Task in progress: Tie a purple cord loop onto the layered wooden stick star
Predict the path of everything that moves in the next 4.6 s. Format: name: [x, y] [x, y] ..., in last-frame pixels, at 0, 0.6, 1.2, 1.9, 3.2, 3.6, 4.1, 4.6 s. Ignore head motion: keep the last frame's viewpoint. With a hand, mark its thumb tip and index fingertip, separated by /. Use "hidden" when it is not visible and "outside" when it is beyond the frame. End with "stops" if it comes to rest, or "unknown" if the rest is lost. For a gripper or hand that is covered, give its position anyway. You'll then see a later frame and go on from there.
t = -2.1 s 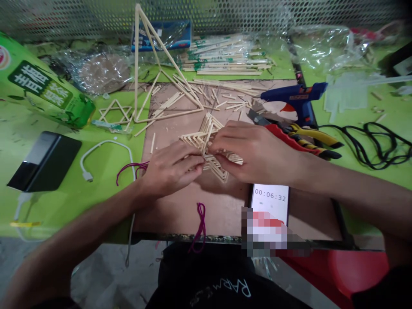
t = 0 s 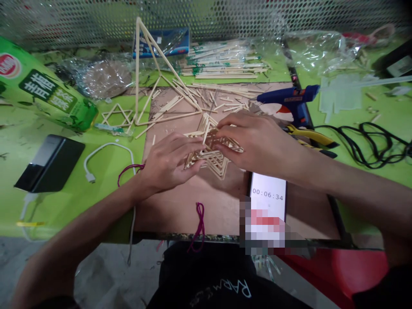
layered wooden stick star: [212, 146] [212, 146] [211, 145] [211, 145] [211, 129] [246, 89] [290, 51] [267, 95]
left hand: [200, 161]/[207, 148] [198, 157]/[207, 151] [199, 157]/[206, 152] [193, 156]/[203, 145] [173, 155]/[162, 111] [163, 123]/[186, 78] [201, 95]/[212, 76] [210, 117]/[208, 95]
right hand: [218, 141]/[213, 141] [219, 142]/[214, 142] [219, 141]/[215, 141] [220, 139]/[216, 140] [270, 124]/[252, 119] [233, 145]/[217, 130] [254, 132]/[246, 104] [234, 127]/[225, 128]

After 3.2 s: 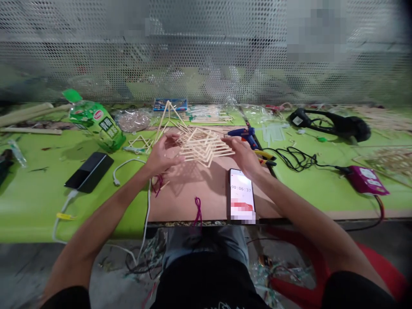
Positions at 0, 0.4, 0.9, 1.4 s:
layered wooden stick star: [203, 145] [215, 128] [225, 119] [225, 130]
left hand: [183, 159]/[179, 137] [188, 137]/[193, 124] [200, 129]/[203, 123] [203, 139]/[201, 130]
right hand: [229, 142]/[223, 141] [213, 147]/[206, 144] [218, 140]/[216, 133] [213, 142]/[210, 144]

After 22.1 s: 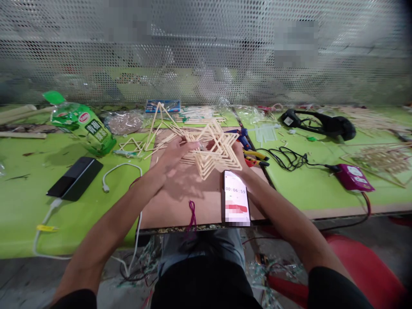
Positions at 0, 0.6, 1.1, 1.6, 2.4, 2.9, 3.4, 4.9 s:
layered wooden stick star: [214, 149] [201, 146] [204, 151] [202, 160] [194, 155] [192, 142] [190, 142] [187, 137]
left hand: [200, 144]/[197, 140] [189, 135]/[193, 139] [191, 138]/[193, 139] [193, 155]/[184, 135] [191, 162]/[185, 132] [189, 166]/[171, 123] [191, 172]/[175, 132] [191, 168]/[169, 125]

